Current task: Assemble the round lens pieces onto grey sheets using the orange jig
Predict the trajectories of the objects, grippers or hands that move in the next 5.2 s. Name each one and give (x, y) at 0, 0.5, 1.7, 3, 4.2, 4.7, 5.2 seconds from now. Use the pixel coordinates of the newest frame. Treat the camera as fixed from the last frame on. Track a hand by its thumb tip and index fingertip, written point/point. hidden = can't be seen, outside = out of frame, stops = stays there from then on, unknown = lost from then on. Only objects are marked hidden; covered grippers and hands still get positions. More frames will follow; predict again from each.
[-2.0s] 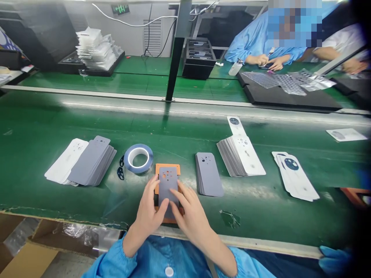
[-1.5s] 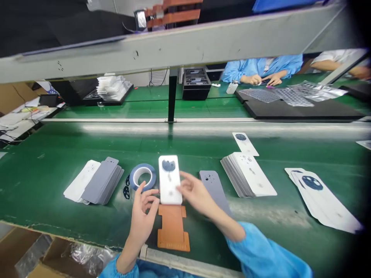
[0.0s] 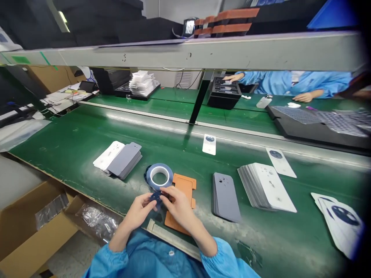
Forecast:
round black lens piece: (157, 198) (171, 207) (184, 186) stops
clear film with black lens pieces: (155, 205) (151, 183) (141, 177) stops
left hand: (157, 200)/(159, 199) (153, 187)/(159, 192) (177, 185)/(175, 188) stops
right hand: (162, 197)/(158, 193) (174, 204)/(173, 210) (188, 187)/(188, 184) (188, 189)/(195, 189) (217, 181)/(218, 174) (222, 179)/(224, 173) (231, 174)/(231, 172)

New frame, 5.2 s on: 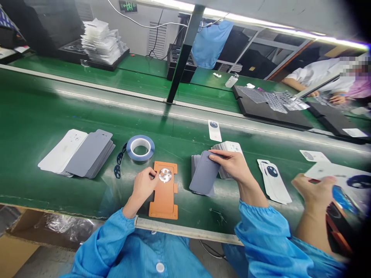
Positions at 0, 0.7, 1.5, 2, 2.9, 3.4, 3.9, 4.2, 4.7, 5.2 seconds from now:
grey and white phone back sheet: (205, 173) (209, 169) (197, 217) (200, 222) (198, 198) (172, 190) (166, 189) (166, 188) (169, 186) (156, 183)
round black lens piece: (165, 175) (166, 174) (168, 174) (168, 175) (171, 175) hidden hidden hidden hidden (160, 168)
left hand: (157, 176)/(155, 179) (169, 188)/(170, 174) (168, 187)/(170, 174) (163, 178)/(168, 174) (165, 184)/(176, 169) (165, 217)/(161, 188) (161, 215)/(165, 197) (160, 212)/(166, 196) (152, 190)/(154, 180) (154, 179)/(148, 170)
right hand: (210, 156)/(209, 153) (215, 153)/(214, 150) (181, 188)/(171, 175) (184, 193)/(173, 182) (203, 177)/(196, 171) (175, 171)/(166, 165) (170, 183)/(161, 173) (164, 183)/(160, 169) (167, 196)/(162, 186) (164, 195)/(163, 179)

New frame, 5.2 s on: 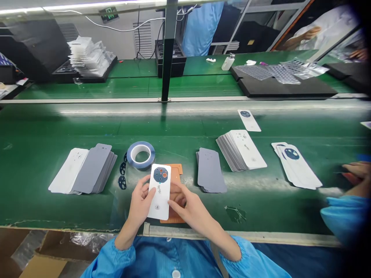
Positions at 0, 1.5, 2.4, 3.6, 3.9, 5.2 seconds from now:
grey and white phone back sheet: (159, 192) (201, 130) stops
round black lens piece: (161, 175) (198, 126) stops
round black lens piece: hidden (129, 191) (156, 190) (172, 176) stops
clear film with black lens pieces: (122, 184) (127, 194) (130, 195) (127, 178) stops
left hand: (157, 187)/(152, 177) (123, 190)/(132, 187) (131, 191)/(129, 182) (161, 182)/(167, 178) (161, 182)/(166, 180) (166, 176)/(161, 185)
right hand: (171, 201)/(168, 185) (132, 188)/(129, 187) (160, 186)/(160, 190) (176, 175)/(179, 173) stops

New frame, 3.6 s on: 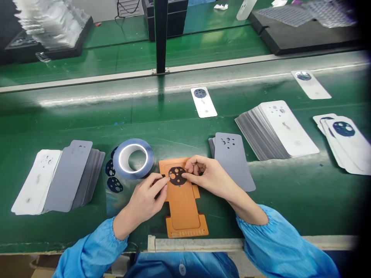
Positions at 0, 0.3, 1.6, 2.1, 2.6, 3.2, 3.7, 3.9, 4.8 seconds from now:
grey and white phone back sheet: (234, 160) (234, 160) (234, 160) (234, 160) (234, 163) (233, 164) (212, 160) (211, 160) (179, 205)
left hand: (163, 186)/(171, 180) (163, 186)/(170, 182) (169, 177)/(164, 188) (169, 178)/(165, 190) stops
right hand: (183, 174)/(187, 172) (184, 174)/(188, 172) (184, 173)/(188, 172) (206, 159)/(209, 157) (227, 154)/(227, 133) (236, 142)/(240, 133) (223, 143)/(224, 133) (221, 142)/(221, 134) (185, 187)/(178, 180)

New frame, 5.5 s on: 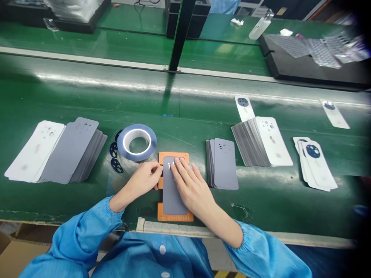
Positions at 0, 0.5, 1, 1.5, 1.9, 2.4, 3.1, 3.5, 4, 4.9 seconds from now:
grey and white phone back sheet: (175, 185) (175, 186) (178, 187) (184, 184) (155, 175) (156, 183) (155, 182) (149, 176) (165, 209) (166, 197)
round black lens piece: hidden hidden hidden hidden (169, 158) (167, 164) (170, 163) (184, 164) (181, 167) (179, 167)
left hand: (163, 168)/(159, 178) (164, 168)/(160, 178) (169, 168)/(165, 176) (180, 178)/(176, 184) (169, 169)/(167, 176) (168, 163)/(163, 176) (167, 164)/(162, 174) (158, 157)/(155, 173) (169, 177)/(172, 180) (168, 172)/(171, 169)
right hand: (180, 180)/(171, 166) (189, 172)/(184, 163) (175, 168)/(174, 156) (199, 154)/(193, 158) (179, 156)/(169, 154) (173, 162)/(170, 165) (176, 166)/(178, 173) (193, 166)/(195, 174) (185, 166)/(187, 175) (185, 166)/(187, 175)

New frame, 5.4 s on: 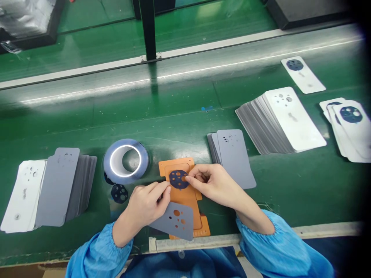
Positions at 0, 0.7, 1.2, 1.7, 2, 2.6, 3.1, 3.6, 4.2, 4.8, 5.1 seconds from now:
grey and white phone back sheet: (170, 219) (171, 222) (171, 223) (171, 222) (171, 223) (171, 225) (171, 223) (171, 223) (171, 222) (172, 223) (173, 236)

